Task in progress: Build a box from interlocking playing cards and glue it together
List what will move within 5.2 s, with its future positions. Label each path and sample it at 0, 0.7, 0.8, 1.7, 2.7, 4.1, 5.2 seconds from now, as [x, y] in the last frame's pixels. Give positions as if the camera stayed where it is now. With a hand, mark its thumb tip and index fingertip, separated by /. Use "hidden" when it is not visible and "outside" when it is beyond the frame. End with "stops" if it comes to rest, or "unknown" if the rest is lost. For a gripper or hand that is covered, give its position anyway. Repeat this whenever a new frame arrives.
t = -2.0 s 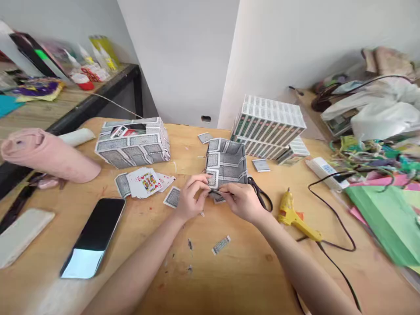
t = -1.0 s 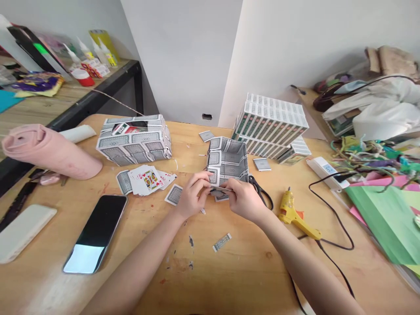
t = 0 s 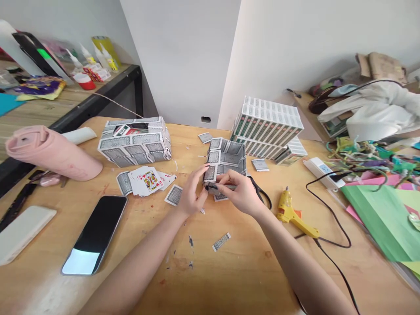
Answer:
left hand: [208, 189]/[209, 169] [206, 186]/[210, 170] [208, 189]/[215, 174] [210, 190]/[220, 181] [213, 188]/[213, 187] [209, 188]/[213, 184] [200, 189]/[205, 179]
right hand: [219, 187]/[223, 188] [218, 177]/[216, 175] [219, 178]/[217, 175] [227, 182]/[221, 177] [229, 180]/[221, 178] [226, 179]/[221, 174] [227, 189]/[219, 188]

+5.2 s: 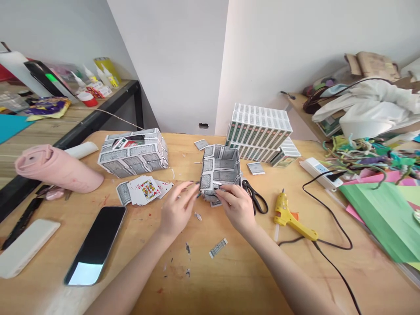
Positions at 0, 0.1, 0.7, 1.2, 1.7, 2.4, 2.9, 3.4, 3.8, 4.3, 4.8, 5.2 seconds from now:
red face playing card with grey back: [147, 189] [147, 189] [143, 184] [244, 192] [239, 195] [234, 195] [234, 193] [239, 194] [238, 194] [243, 191] [230, 177] [229, 178]
left hand: [195, 196]/[199, 186] [176, 194]/[174, 180] [142, 191]/[142, 188] [221, 201]/[223, 195] [222, 207]/[225, 201] [222, 205]/[224, 201] [234, 206]/[233, 199] [239, 203]/[233, 203] [237, 201]/[232, 203] [232, 202]/[229, 201] [225, 202]/[224, 198] [225, 204]/[224, 197]
right hand: [221, 195]/[214, 194] [221, 195]/[214, 195] [247, 189]/[241, 184] [242, 189]/[246, 195] [246, 194]/[244, 196] [247, 191]/[241, 196] [244, 192]/[237, 195] [249, 197]/[239, 198] [246, 195]/[239, 197] [242, 193]/[241, 198] [230, 182]/[228, 188] [229, 182]/[227, 188]

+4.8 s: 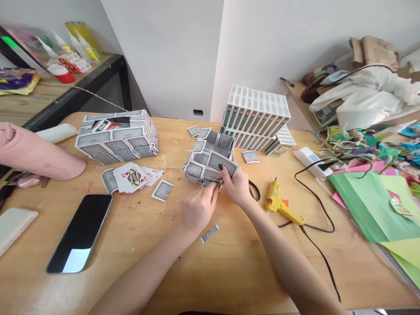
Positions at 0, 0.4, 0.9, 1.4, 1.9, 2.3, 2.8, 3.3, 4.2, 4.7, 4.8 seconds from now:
red face playing card with grey back: [222, 164] [222, 166] [222, 166] [220, 168] [219, 170] [216, 175] [215, 174] [221, 165] [214, 179] stops
left hand: [217, 190]/[216, 186] [217, 192]/[216, 185] [216, 188]/[217, 186] [210, 191]/[214, 187] [203, 193]/[206, 184] [201, 192]/[205, 182] [207, 188]/[208, 180] [214, 189]/[212, 183] stops
right hand: [222, 170]/[220, 176] [222, 170]/[219, 176] [221, 170]/[219, 178] [220, 173]/[220, 179] [219, 173]/[220, 179] [213, 178]/[221, 188] [215, 179]/[219, 186] [230, 171]/[234, 183] [231, 184]/[224, 187] [225, 178]/[223, 183] [225, 177]/[223, 182]

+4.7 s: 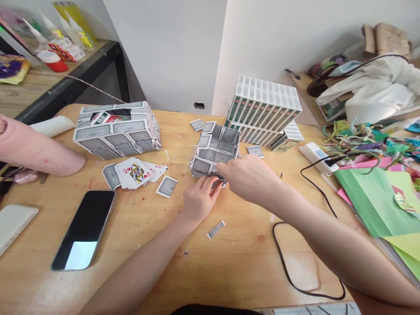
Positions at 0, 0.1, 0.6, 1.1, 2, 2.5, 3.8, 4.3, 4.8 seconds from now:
left hand: [216, 185]/[217, 181] [217, 185]/[217, 181] [220, 186]/[217, 181] [220, 185]/[217, 180] [217, 185]/[211, 178] [216, 185]/[213, 180] [229, 189]/[230, 182] [233, 185]/[232, 182] [233, 183]/[232, 184]
right hand: [234, 174]/[231, 179] [234, 173]/[232, 178] [235, 172]/[230, 177] [234, 173]/[232, 179] [234, 174]/[234, 179] [234, 176]/[235, 181] [236, 169]/[240, 175] [236, 170]/[240, 177] [238, 174]/[237, 178]

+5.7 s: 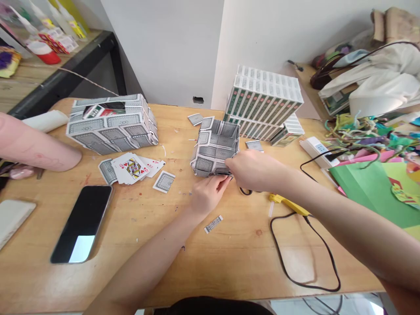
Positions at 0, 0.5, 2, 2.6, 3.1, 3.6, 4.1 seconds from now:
right hand: [244, 172]/[239, 175] [245, 172]/[240, 176] [228, 170]/[232, 176] [239, 170]/[243, 178] [236, 171]/[238, 177] [233, 172]/[228, 175] [236, 170]/[235, 173]

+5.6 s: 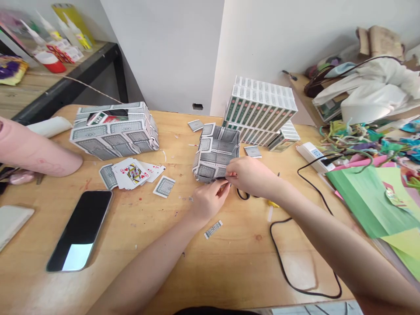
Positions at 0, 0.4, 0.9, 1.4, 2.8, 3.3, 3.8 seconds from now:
red face playing card with grey back: [224, 177] [223, 174] [220, 172] [216, 170] [219, 170] [218, 167] [218, 173]
left hand: [227, 187]/[227, 183] [220, 181]/[219, 175] [210, 168]/[207, 171] [207, 163]/[207, 171] [215, 175]/[206, 177] [213, 169]/[212, 171] [213, 173]/[211, 179]
right hand: [232, 176]/[236, 184] [225, 172]/[226, 179] [225, 168]/[223, 174] [222, 167]/[218, 169] [225, 173]/[228, 181] [223, 170]/[221, 172] [224, 177]/[223, 180]

